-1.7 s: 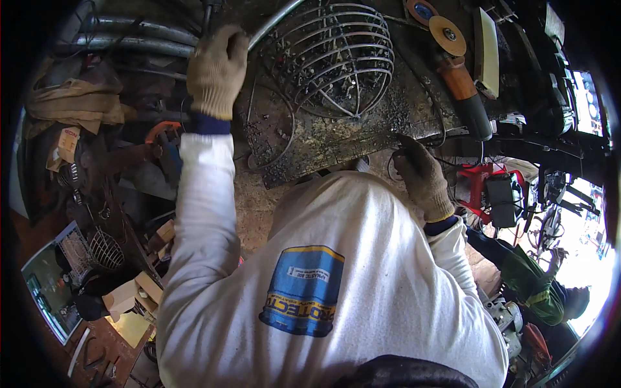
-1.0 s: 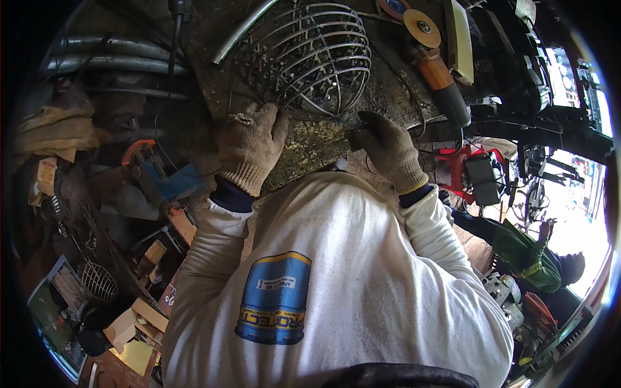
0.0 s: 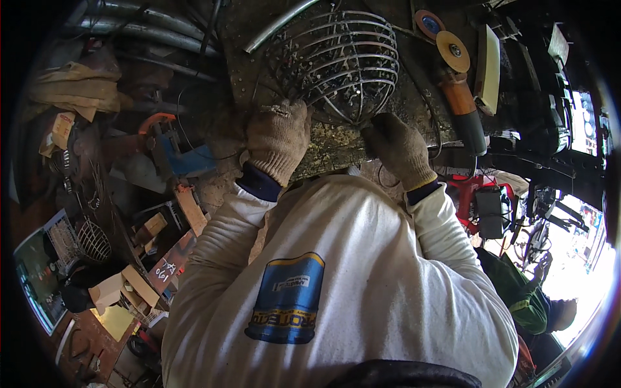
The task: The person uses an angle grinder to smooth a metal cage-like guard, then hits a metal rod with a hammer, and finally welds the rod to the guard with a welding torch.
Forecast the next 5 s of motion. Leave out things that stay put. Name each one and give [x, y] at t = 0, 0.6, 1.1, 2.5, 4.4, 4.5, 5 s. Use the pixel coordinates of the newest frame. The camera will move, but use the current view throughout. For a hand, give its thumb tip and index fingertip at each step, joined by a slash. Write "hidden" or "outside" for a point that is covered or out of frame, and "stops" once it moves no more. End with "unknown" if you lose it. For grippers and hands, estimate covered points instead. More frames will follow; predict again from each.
welding electrode holder with electrode: hidden hidden hidden [538, 148] [169, 189] [166, 180] [167, 171]
thin straight metal rod: [256, 85] hidden hidden hidden hidden [260, 86] [262, 147]
left hand: [306, 112]/[296, 115] [293, 117]/[281, 110] [297, 133]/[291, 124] [319, 160]/[313, 154] [213, 207]/[212, 187] [209, 199]/[207, 175] [210, 193]/[204, 165]
right hand: [368, 129]/[374, 125] [449, 137]/[454, 126] [510, 135]/[510, 140] [516, 141]/[516, 148] [251, 105]/[272, 79] [248, 122]/[274, 92] [294, 212]/[288, 213]

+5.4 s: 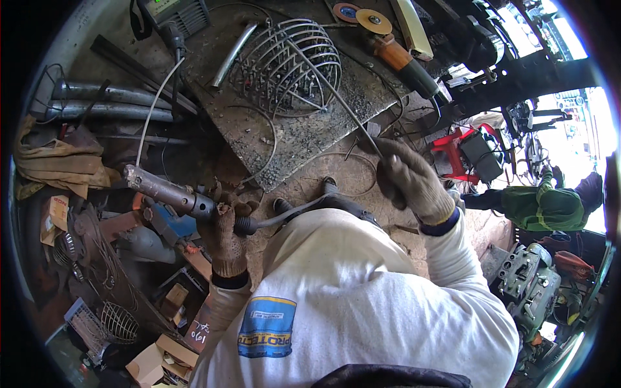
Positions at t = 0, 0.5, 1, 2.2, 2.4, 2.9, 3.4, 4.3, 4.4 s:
welding electrode holder with electrode: [180, 197] [197, 203] [226, 134] [260, 101] [259, 102] [257, 103] [251, 103] [226, 130] [220, 133]
thin straight metal rod: [332, 89] [343, 87] [319, 93] [315, 104] [314, 102] [312, 105] [311, 102] [331, 104] [327, 96]
left hand: [230, 206]/[215, 184] [247, 207]/[235, 195] [270, 157]/[271, 128] [290, 140]/[277, 110] [289, 142]/[277, 113] [289, 142]/[277, 110] [282, 141]/[276, 108] [269, 163]/[272, 148] [263, 169]/[263, 151]
right hand: [388, 171]/[367, 149] [411, 116]/[392, 98] [375, 127]/[357, 105] [362, 156]/[351, 129] [360, 150]/[348, 122] [352, 152]/[341, 124] [353, 148]/[342, 121] [382, 164]/[374, 137] [383, 154]/[372, 127]

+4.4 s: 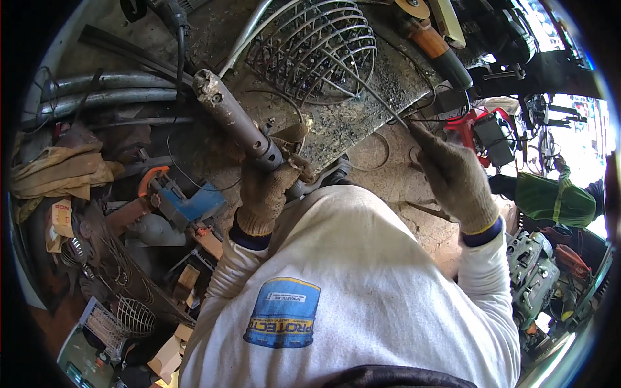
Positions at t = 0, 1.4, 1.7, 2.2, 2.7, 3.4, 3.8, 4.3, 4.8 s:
welding electrode holder with electrode: [242, 126] [239, 129] [233, 139] [234, 148] [231, 146] [234, 141] [208, 174] [211, 184] [209, 191]
thin straight metal rod: [367, 86] [372, 94] [374, 89] [355, 82] [355, 87] [350, 88] stops
left hand: [294, 166]/[292, 145] [293, 168]/[294, 134] [285, 178]/[281, 149] [287, 184]/[283, 159] [285, 180]/[276, 161] [289, 179]/[277, 160] [259, 205]/[248, 183] [256, 221]/[247, 199] [255, 226]/[245, 202]
right hand: [425, 157]/[414, 126] [427, 162]/[419, 135] [429, 158]/[420, 131] [410, 137]/[398, 111] [412, 150]/[402, 121] [402, 146]/[392, 116] [403, 145]/[392, 118] [394, 150]/[386, 123] [389, 152]/[381, 121]

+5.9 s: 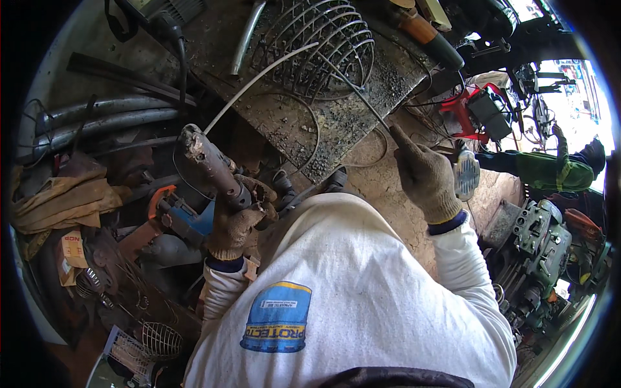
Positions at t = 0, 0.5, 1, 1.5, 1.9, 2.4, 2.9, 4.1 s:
welding electrode holder with electrode: [217, 173] [210, 183] [212, 187] [202, 189] [195, 186] [203, 178] [202, 188] [226, 185]
left hand: [262, 208]/[253, 188] [252, 213]/[238, 196] [254, 217]/[239, 199] [245, 217]/[231, 195] [250, 215]/[236, 198] [261, 208]/[247, 190] [256, 213]/[245, 199] [267, 214]/[261, 200]

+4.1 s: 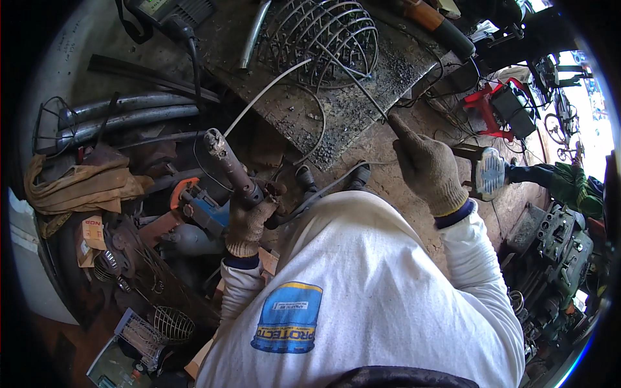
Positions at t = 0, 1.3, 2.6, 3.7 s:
welding electrode holder with electrode: [236, 172] [240, 160] [234, 161] [240, 157]
left hand: [275, 200]/[269, 187] [276, 192]/[273, 178] [273, 192]/[267, 177] [274, 184]/[270, 178]
right hand: [399, 147]/[393, 112] [400, 150]/[394, 113] [400, 147]/[393, 115] [401, 147]/[396, 124]

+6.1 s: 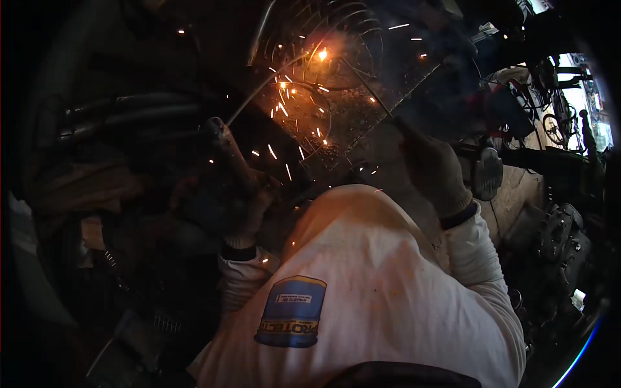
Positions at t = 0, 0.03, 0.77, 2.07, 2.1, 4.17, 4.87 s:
welding electrode holder with electrode: [236, 161] [238, 161] [249, 154] [231, 162] stops
left hand: [271, 186]/[266, 182] [273, 185]/[268, 182] [284, 179]/[279, 178] [265, 190]/[260, 177] [268, 190]/[262, 177] [266, 184]/[266, 179] [273, 188]/[271, 183]

